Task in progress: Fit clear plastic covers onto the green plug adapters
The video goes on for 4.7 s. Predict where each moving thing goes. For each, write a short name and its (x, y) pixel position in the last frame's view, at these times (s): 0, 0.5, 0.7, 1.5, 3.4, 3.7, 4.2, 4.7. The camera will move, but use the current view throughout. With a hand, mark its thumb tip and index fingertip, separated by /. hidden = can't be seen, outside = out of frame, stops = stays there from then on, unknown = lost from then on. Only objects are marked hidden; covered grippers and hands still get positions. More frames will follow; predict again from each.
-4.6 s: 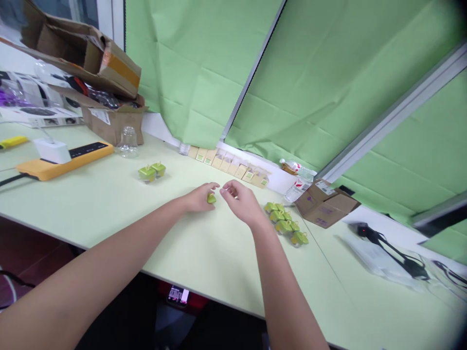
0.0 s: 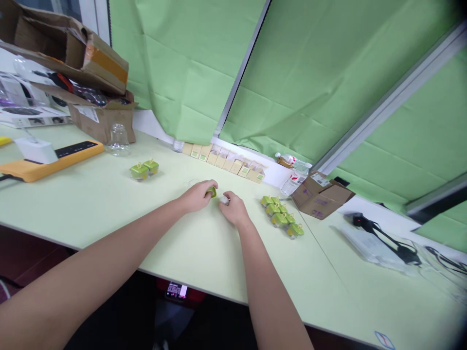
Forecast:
green plug adapter: (212, 192) (214, 188) (213, 185) (217, 186) (222, 202) (218, 208) stops
left hand: (210, 194)/(218, 189) (217, 190)/(222, 183) (219, 185)/(220, 175) (216, 187)/(211, 185) unknown
right hand: (222, 204)/(222, 195) (222, 190)/(219, 188) (220, 189)/(219, 186) (223, 188)/(222, 186) (224, 200)/(217, 200) (231, 197)/(223, 194) (231, 195)/(223, 195) (228, 198)/(221, 201)

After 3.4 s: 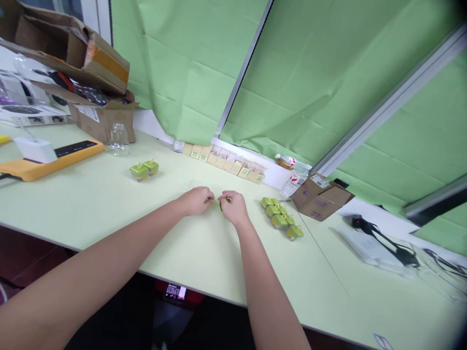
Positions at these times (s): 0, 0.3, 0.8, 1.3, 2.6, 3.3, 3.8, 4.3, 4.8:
green plug adapter: (223, 203) (219, 209) (219, 209) (219, 209) (219, 209) (217, 213) (216, 195) stops
right hand: (224, 201)/(218, 201) (231, 198)/(223, 195) (231, 196)/(223, 196) (228, 199)/(221, 202) (221, 191)/(222, 187) (235, 189)/(232, 188) (222, 192)/(220, 192) (222, 195)/(217, 196) (220, 196)/(215, 199)

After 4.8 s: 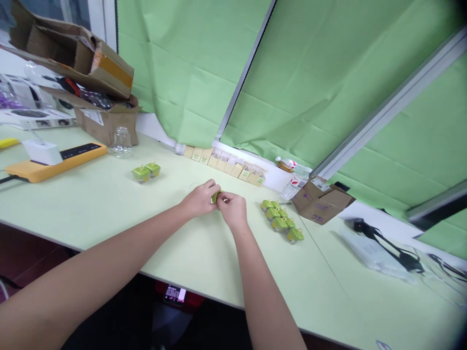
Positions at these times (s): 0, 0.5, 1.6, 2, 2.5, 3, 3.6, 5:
green plug adapter: (215, 197) (213, 194) (228, 191) (225, 194) (222, 193) (223, 194) (223, 188) (217, 185)
left hand: (216, 201)/(217, 199) (214, 199)/(215, 196) (223, 197)/(228, 187) (226, 193)/(223, 197) (224, 192)/(221, 195) (222, 194)/(223, 194) (222, 187)/(225, 191) (216, 180)/(214, 186)
right hand: (220, 198)/(215, 201) (219, 196)/(214, 194) (225, 192)/(226, 194) (225, 193)/(228, 196) (222, 193)/(225, 194) (222, 192)/(225, 194) (222, 187)/(226, 188) (226, 188)/(227, 188)

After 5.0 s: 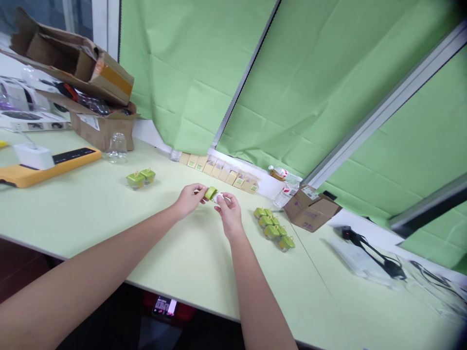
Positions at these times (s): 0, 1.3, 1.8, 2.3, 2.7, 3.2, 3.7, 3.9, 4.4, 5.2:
right hand: (219, 196)/(221, 196) (214, 197)/(220, 196) (214, 197)/(218, 192) (213, 198)/(216, 194) (213, 197)/(216, 192) (214, 197)/(216, 192) (215, 195)/(222, 192) (216, 193)/(222, 191) (223, 197)/(225, 190) (224, 203)/(231, 193)

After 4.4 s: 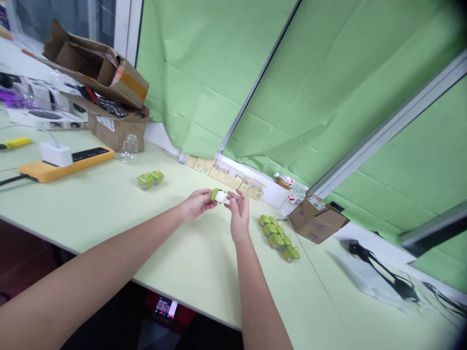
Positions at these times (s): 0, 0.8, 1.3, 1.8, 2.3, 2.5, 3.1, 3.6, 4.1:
green plug adapter: (217, 195) (216, 196) (218, 220) (217, 216) (231, 209) (229, 206) (213, 213) (211, 214) (263, 255)
clear plastic cover: hidden hidden hidden hidden (197, 196) (201, 207) (208, 213) (207, 215) (262, 262)
left hand: (218, 195)/(218, 195) (218, 195)/(217, 196) (221, 211)/(218, 215) (221, 208)/(221, 210) (204, 200)/(202, 185) (203, 215)/(211, 198) (212, 225)/(222, 205) (212, 225)/(220, 202) (211, 220)/(218, 207)
right hand: (229, 202)/(231, 195) (229, 208)/(237, 198) (217, 215)/(217, 212) (217, 210)/(220, 211) (233, 202)/(234, 206) (232, 201)/(232, 205) (216, 207)/(217, 209) (213, 212)/(214, 213) (270, 248)/(276, 253)

